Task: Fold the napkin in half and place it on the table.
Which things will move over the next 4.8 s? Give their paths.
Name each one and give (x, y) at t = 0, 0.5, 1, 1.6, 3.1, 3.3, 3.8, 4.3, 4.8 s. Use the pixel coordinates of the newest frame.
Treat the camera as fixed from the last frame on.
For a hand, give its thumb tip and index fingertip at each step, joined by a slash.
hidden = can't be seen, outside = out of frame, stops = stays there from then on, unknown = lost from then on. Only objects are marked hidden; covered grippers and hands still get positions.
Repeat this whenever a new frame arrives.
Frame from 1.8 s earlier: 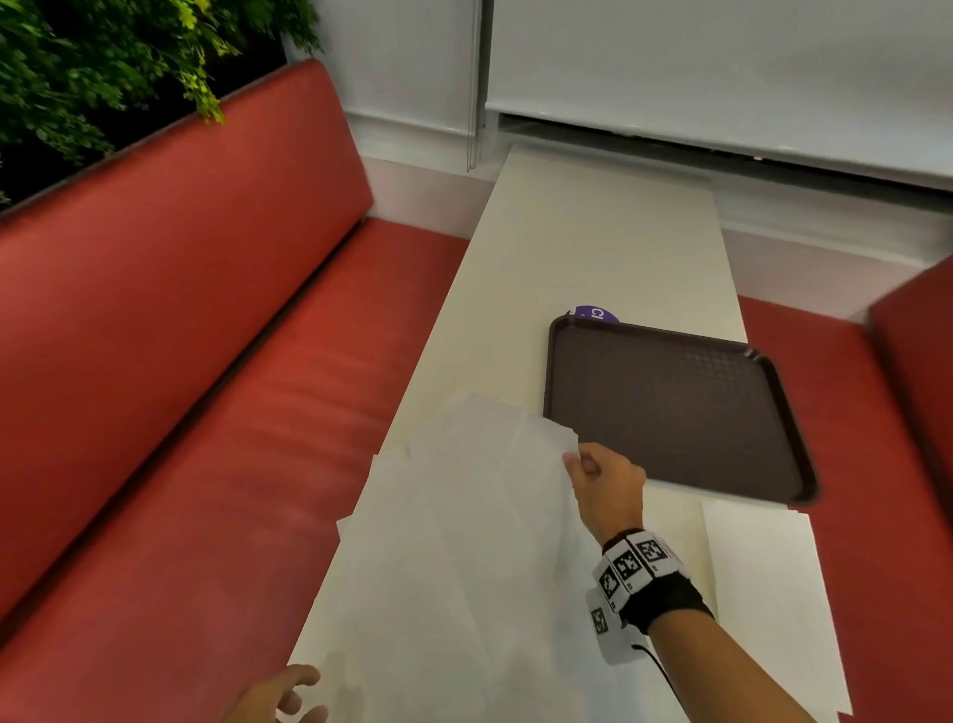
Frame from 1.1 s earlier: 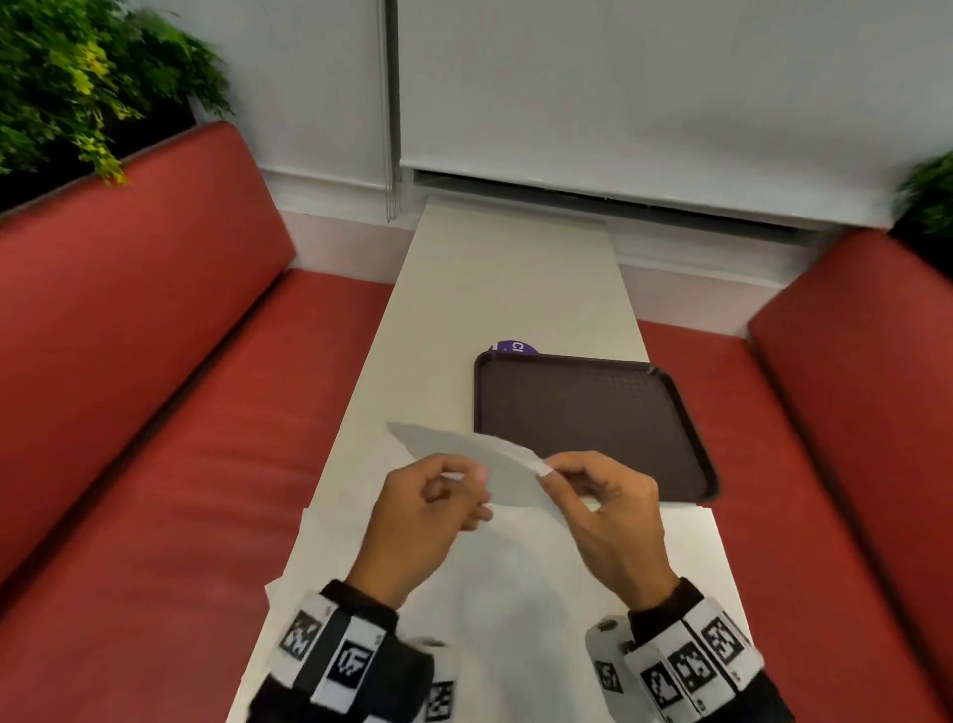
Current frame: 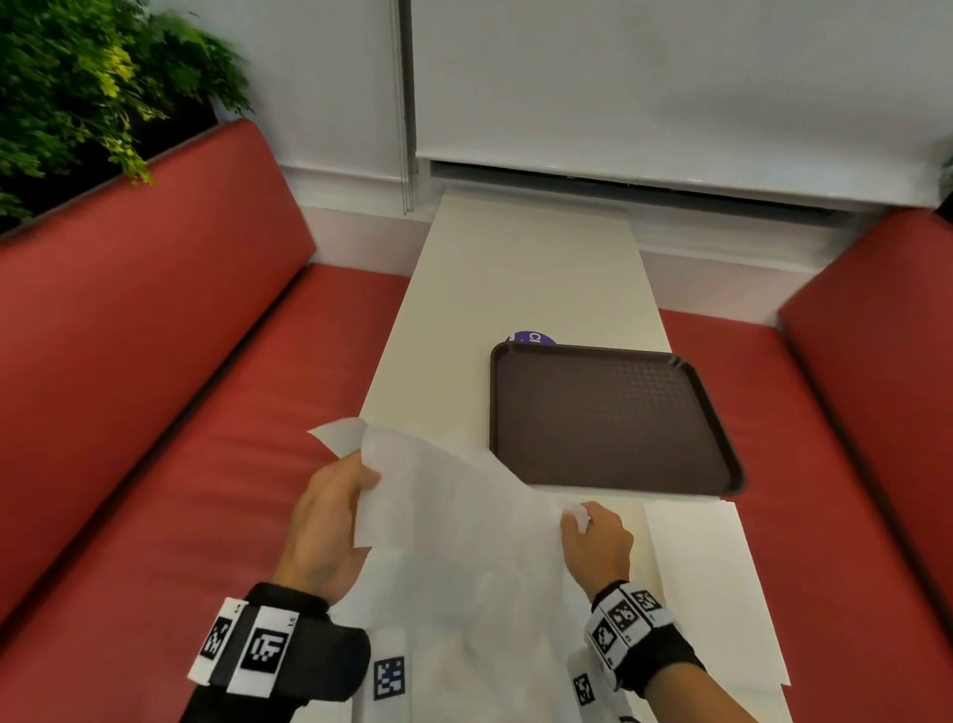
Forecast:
white paper napkin: (462, 529) (519, 485) (530, 486) (657, 511) (715, 562) stops
white paper napkin: hidden hidden hidden hidden hidden hidden (454, 553) (454, 553) (517, 461)
left hand: (388, 468)/(419, 460) (411, 455)/(451, 427) (462, 412)/(454, 376) (610, 470)/(608, 458) (673, 489)/(669, 476) (524, 559)/(525, 547) outside outside (437, 560)/(417, 511)
right hand: (565, 520)/(562, 527) (689, 449)/(595, 440) (639, 480)/(625, 473) (740, 471)/(720, 467) (770, 629)/(796, 624) (662, 610)/(671, 595) (506, 566)/(532, 517) (511, 515)/(515, 489) (570, 404)/(564, 399)

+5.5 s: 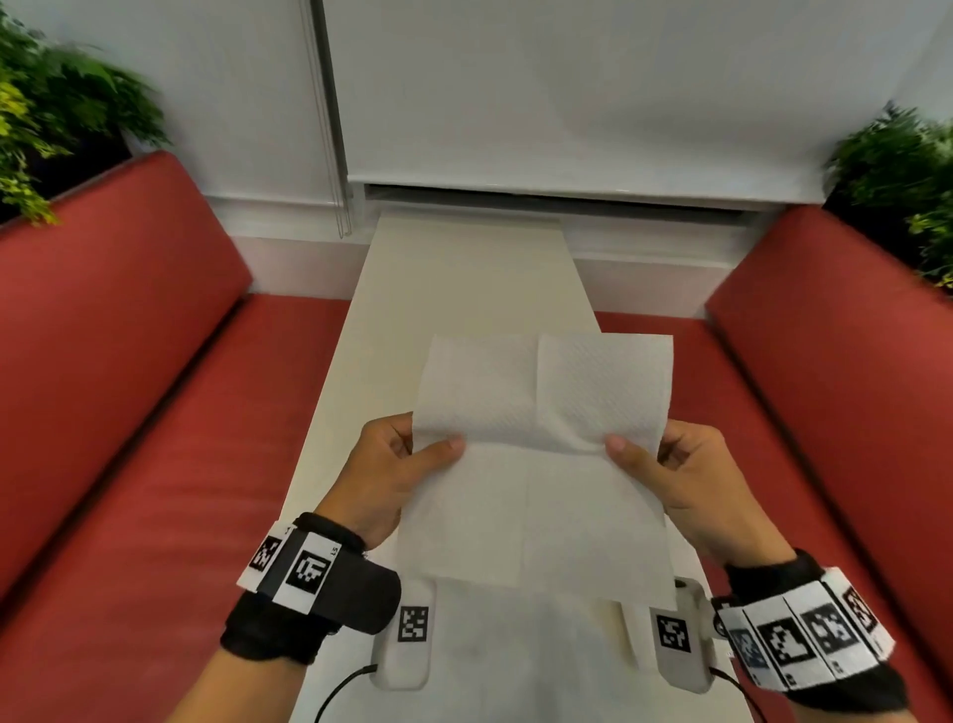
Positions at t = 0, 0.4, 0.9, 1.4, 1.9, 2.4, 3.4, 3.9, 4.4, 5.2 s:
white paper napkin: (536, 462) (561, 497) (611, 536) (656, 569) (652, 609) stops
white paper napkin: hidden hidden hidden hidden hidden (403, 560) (434, 417) (523, 455) (539, 477) (557, 447)
left hand: (461, 444)/(468, 428) (448, 436)/(459, 452) (550, 492)/(552, 487) (629, 512)/(633, 494) (593, 527)/(595, 506) outside (336, 605)/(315, 559) (462, 450)/(464, 442) (470, 453)/(474, 438) (472, 454)/(478, 430)
right hand: (619, 447)/(598, 438) (665, 458)/(663, 477) (688, 580)/(691, 573) (702, 619)/(701, 599) (684, 611)/(689, 587) (431, 551)/(467, 514) (487, 366)/(479, 363) (607, 420)/(589, 414) (637, 479)/(608, 437) (666, 458)/(640, 441)

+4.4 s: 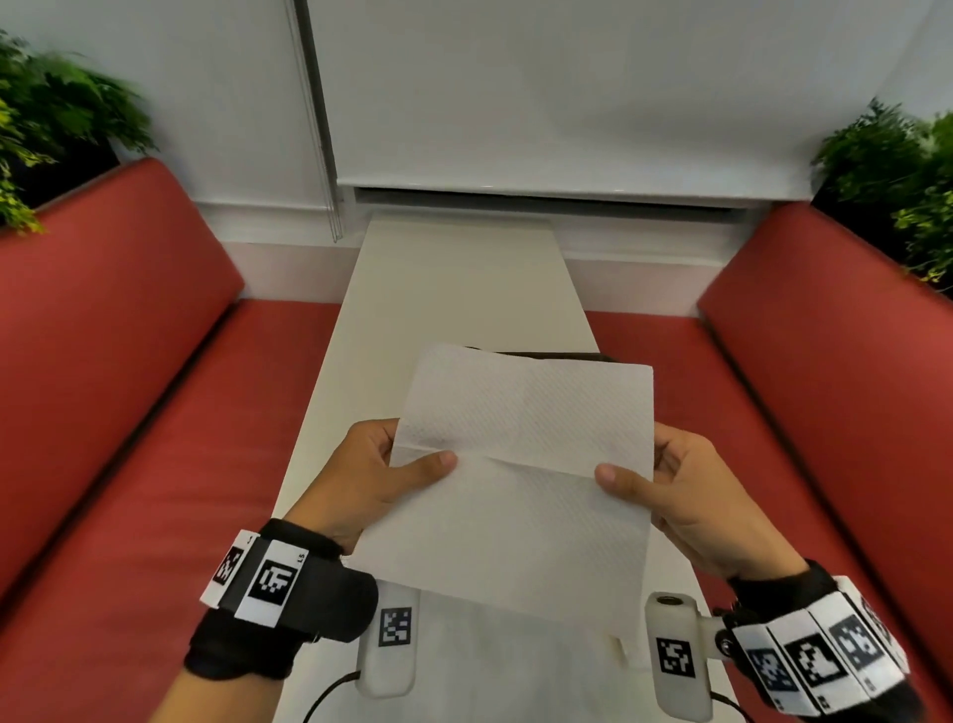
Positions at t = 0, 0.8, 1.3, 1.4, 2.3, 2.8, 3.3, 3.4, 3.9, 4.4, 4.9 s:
white paper napkin: (518, 480) (536, 450) (573, 522) (592, 543) (652, 574) (649, 598) stops
white paper napkin: hidden hidden hidden hidden hidden hidden (404, 607) (404, 607) (428, 503) (460, 553) (449, 477)
left hand: (450, 457)/(456, 442) (452, 458)/(459, 434) (480, 456)/(483, 454) (507, 495)/(502, 475) (602, 521)/(641, 497) outside/(405, 706) outside outside (317, 622)/(307, 578) (440, 498)/(447, 456) (406, 446)/(406, 429)
right hand: (613, 480)/(588, 439) (643, 459)/(617, 442) (700, 508)/(680, 520) (688, 539)/(684, 538) (683, 635)/(684, 603) (496, 591)/(525, 543) (452, 596)/(451, 535) (444, 580)/(446, 540) (450, 419)/(446, 419) (498, 399)/(484, 394) (561, 491)/(525, 469)

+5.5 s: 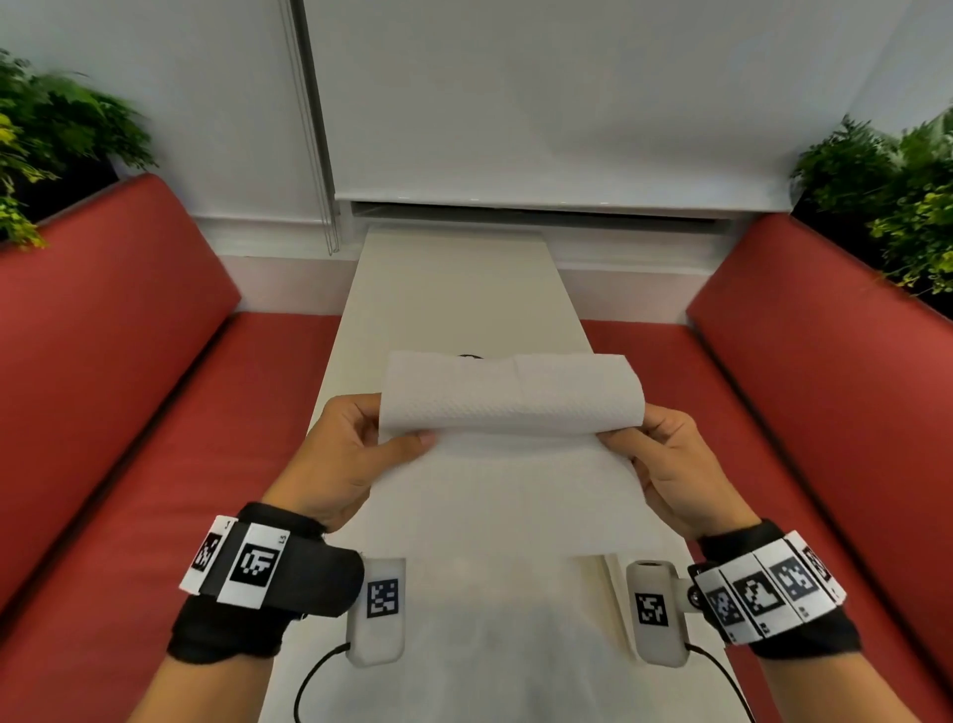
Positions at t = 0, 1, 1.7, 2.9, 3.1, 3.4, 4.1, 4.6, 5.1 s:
white paper napkin: (509, 440) (686, 498) (696, 503) (539, 551) (539, 551) (539, 551) (539, 551) hidden hidden
white paper napkin: hidden hidden hidden (443, 568) (469, 501) (498, 464) (545, 462) (602, 520) (657, 561)
left hand: (439, 443)/(443, 410) (615, 497)/(602, 478) (625, 515)/(614, 492) outside (325, 713)/(307, 672) (427, 523)/(415, 479) (460, 447)/(474, 442) (538, 503)/(541, 499) (607, 503)/(623, 498)
right hand: (608, 434)/(584, 408) (712, 596)/(721, 586) (691, 619)/(682, 602) (479, 530)/(490, 542) (504, 472)/(503, 478) (564, 430)/(541, 408) (621, 459)/(619, 457) (682, 566)/(685, 558) (701, 614)/(691, 586)

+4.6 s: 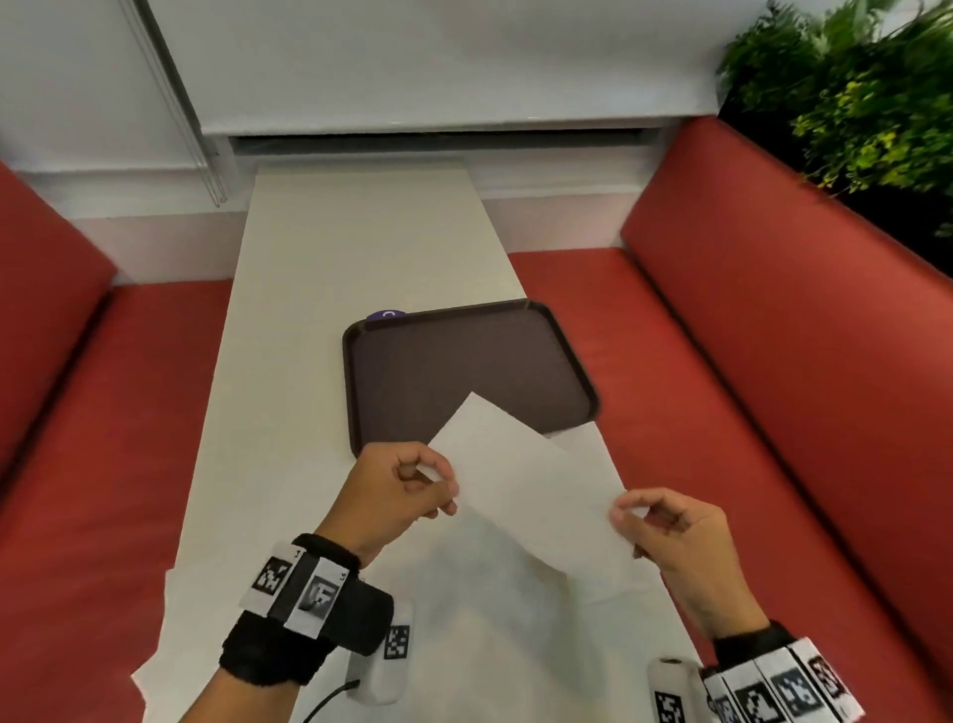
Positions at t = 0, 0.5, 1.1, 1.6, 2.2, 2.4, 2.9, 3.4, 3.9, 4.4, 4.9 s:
white paper napkin: (529, 492) (596, 508) (593, 530) (593, 530) (593, 530) (593, 530) (593, 530) (593, 530) (593, 530) (593, 530) hidden
white paper napkin: hidden hidden hidden hidden (344, 617) (333, 565) (336, 551) (356, 496) (358, 477) (468, 478) (597, 500)
left hand: (458, 484)/(460, 480) (545, 455)/(562, 447) (479, 532)/(488, 521) outside outside outside (270, 564)/(287, 509) (288, 498)/(303, 462) (272, 453)/(291, 452) (380, 477)/(382, 474) (544, 446)/(559, 438)
right hand: (615, 524)/(618, 517) (640, 553)/(630, 527) (591, 543)/(591, 519) (447, 597)/(469, 554) (384, 579)/(399, 548) (378, 519)/(380, 526) (382, 447)/(371, 455) (438, 480)/(429, 458) (472, 459)/(452, 435) (548, 494)/(551, 470) (629, 564)/(630, 535)

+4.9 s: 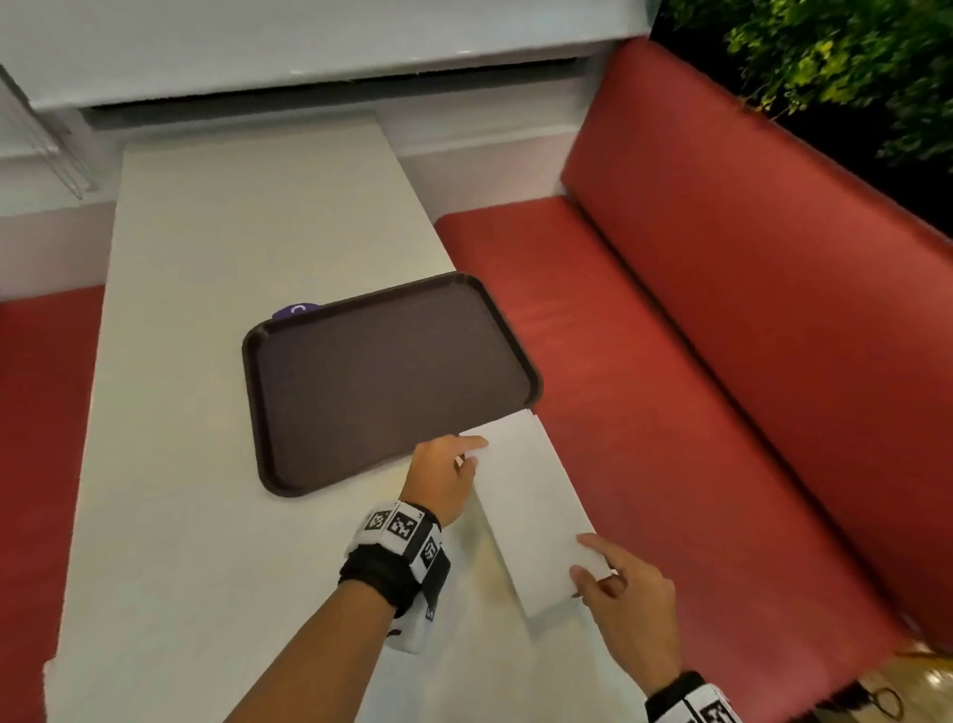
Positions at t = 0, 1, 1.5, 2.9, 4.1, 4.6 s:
white paper napkin: (529, 510) (515, 562) stops
white paper napkin: hidden hidden (249, 715) (312, 582) (324, 527) (449, 538)
left hand: (469, 452)/(487, 438) outside outside (166, 715)/(214, 585) (30, 574)/(33, 620) (369, 506)/(375, 503)
right hand: (570, 572)/(568, 543) (354, 622)/(377, 546) (259, 662)/(278, 611) (233, 549)/(276, 521) (416, 443)/(389, 502) (523, 567)/(520, 566)

